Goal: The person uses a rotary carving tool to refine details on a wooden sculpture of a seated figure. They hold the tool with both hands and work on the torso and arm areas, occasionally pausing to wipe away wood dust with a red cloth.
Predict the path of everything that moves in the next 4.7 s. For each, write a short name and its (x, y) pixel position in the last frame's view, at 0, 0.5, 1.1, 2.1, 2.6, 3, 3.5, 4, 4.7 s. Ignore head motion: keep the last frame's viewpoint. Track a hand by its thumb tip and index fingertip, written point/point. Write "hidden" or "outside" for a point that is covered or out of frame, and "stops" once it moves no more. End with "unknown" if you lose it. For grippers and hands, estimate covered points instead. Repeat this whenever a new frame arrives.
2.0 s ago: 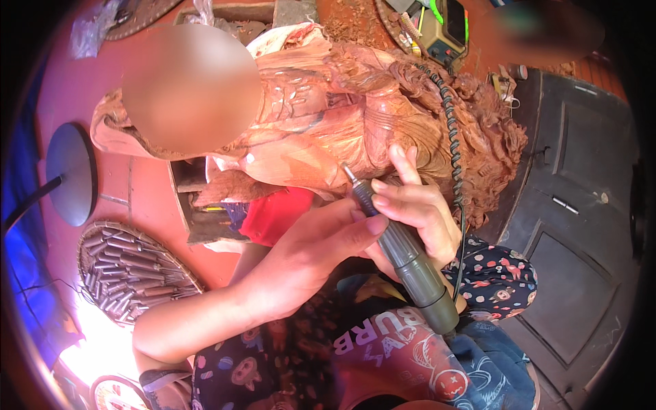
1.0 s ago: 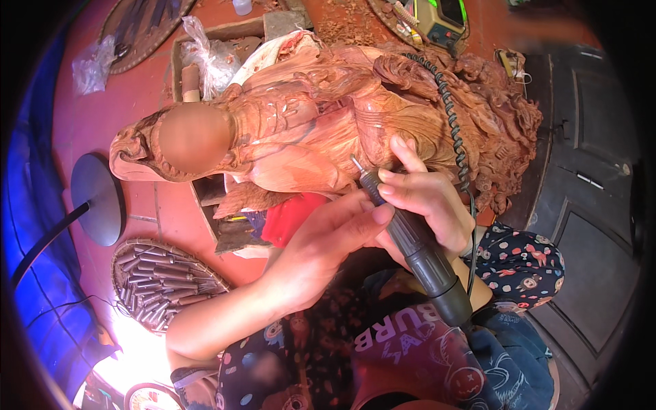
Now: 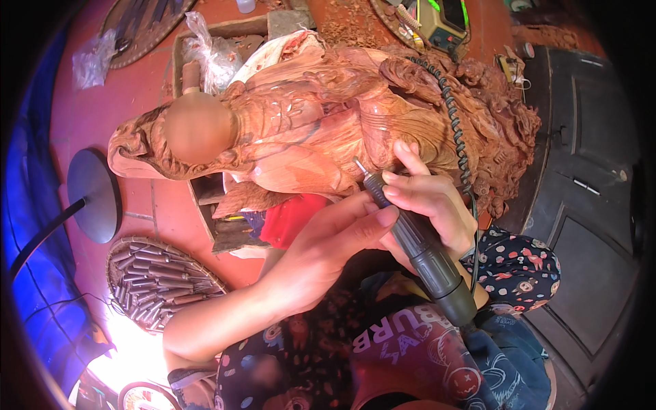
left hand: (382, 207)/(399, 222) (380, 208)/(395, 226) (383, 220)/(403, 205) (388, 214)/(403, 222) (380, 221)/(400, 213) (385, 216)/(410, 212) (379, 212)/(402, 205) (396, 217)/(416, 203) (395, 208)/(415, 202)
right hand: (368, 218)/(386, 191) (362, 223)/(382, 194) (362, 231)/(383, 200) (368, 228)/(396, 193) (365, 233)/(381, 199) (366, 230)/(387, 195) (363, 227)/(380, 191) (375, 223)/(398, 189) (373, 214)/(396, 179)

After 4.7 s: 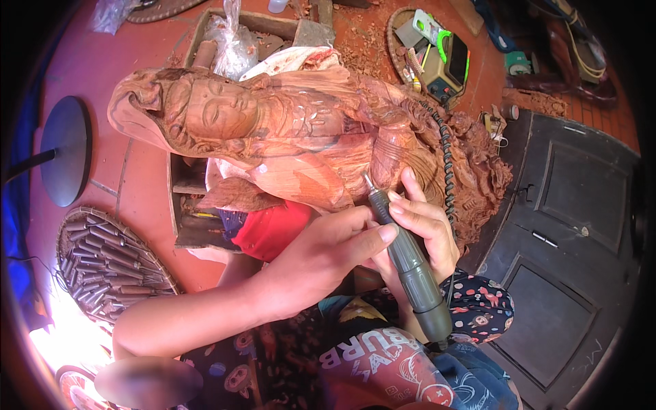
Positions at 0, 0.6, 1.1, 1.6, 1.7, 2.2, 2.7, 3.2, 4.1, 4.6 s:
dark green rotary carving tool: (410, 263) (412, 277) (405, 276) (402, 274) (405, 278) (401, 273) (400, 274) (394, 282) (398, 279) (379, 286)
left hand: (387, 231)/(399, 230) (393, 250)/(405, 244) (382, 235)/(398, 249) (379, 225)/(398, 233) (380, 231)/(397, 236) (381, 226)/(395, 236) (382, 231)/(396, 240) (376, 240)/(380, 266) (380, 234)/(383, 267) (362, 250)/(376, 251)
right hand: (364, 234)/(392, 206) (366, 255)/(387, 226) (365, 229)/(391, 206) (358, 227)/(389, 204) (359, 229)/(390, 207) (360, 226)/(390, 204) (359, 230)/(388, 207) (352, 242)/(380, 217) (361, 233)/(387, 204) (341, 252)/(366, 221)

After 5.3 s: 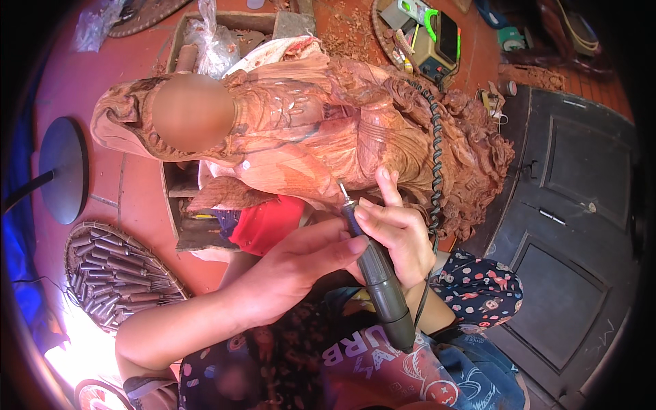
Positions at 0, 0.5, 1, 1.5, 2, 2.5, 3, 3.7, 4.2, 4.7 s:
dark green rotary carving tool: (378, 275) (385, 274) (369, 271) (363, 272) (368, 271) (376, 269) (380, 270) (397, 269) stops
left hand: (361, 240)/(377, 238) (369, 242)/(387, 237) (359, 237)/(372, 232) (352, 240)/(366, 231) (356, 240)/(370, 229) (367, 237)/(380, 233) (369, 239)/(382, 232) (379, 239)/(396, 235) (377, 233)/(395, 234) (375, 236)/(393, 233)
right hand: (337, 243)/(358, 208) (344, 245)/(366, 212) (341, 231)/(359, 212) (337, 237)/(347, 215) (336, 238)/(354, 214) (339, 239)/(362, 212) (341, 242)/(365, 210) (351, 233)/(376, 206) (349, 229)/(375, 199) (350, 227)/(371, 204)

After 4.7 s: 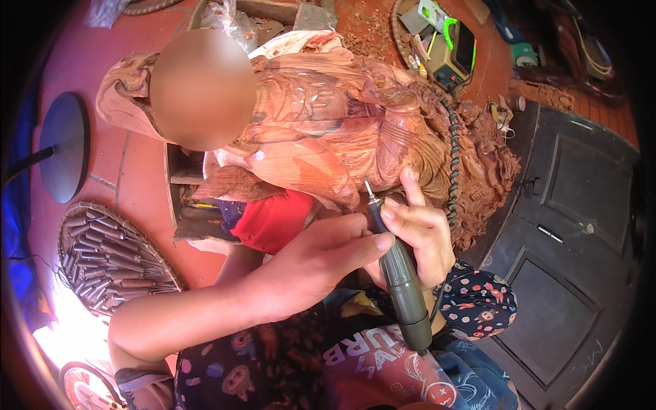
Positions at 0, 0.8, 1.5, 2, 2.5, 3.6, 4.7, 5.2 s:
dark green rotary carving tool: (400, 273) (399, 272) (418, 277) (541, 209) (490, 243) (495, 196) stops
left hand: (385, 240)/(401, 238) (388, 241)/(400, 236) (402, 251)/(413, 242) (378, 336)/(379, 316) (423, 292)/(431, 255) (435, 302)/(428, 202) unknown
right hand: (359, 229)/(383, 207) (355, 231)/(383, 209) (374, 242)/(402, 214) (489, 222)/(507, 180) (432, 240)/(447, 217) (424, 197)/(429, 174) (429, 197)/(428, 174) (426, 192)/(429, 173)

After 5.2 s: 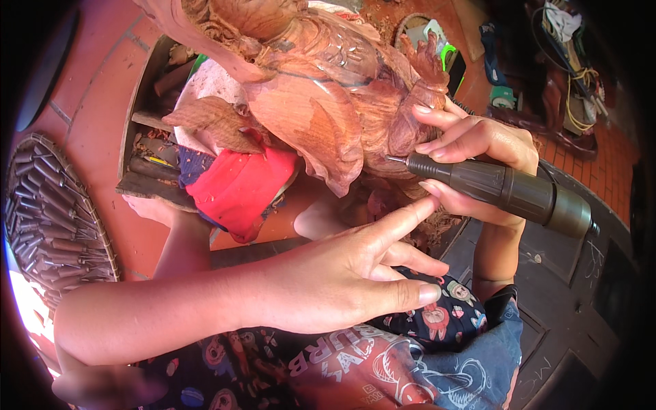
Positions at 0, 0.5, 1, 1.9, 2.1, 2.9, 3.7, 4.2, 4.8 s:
dark green rotary carving tool: (499, 187) (489, 205) (490, 203) (484, 209) (482, 207) (483, 209) (485, 210) (497, 204) (493, 235)
right hand: (430, 177)/(441, 156) (425, 170)/(444, 150) (427, 180)/(443, 161) (421, 179)/(439, 162) (420, 179)/(437, 161) (416, 178)/(435, 159) (422, 184)/(438, 168) (425, 182)/(440, 167) (432, 204)/(459, 187)

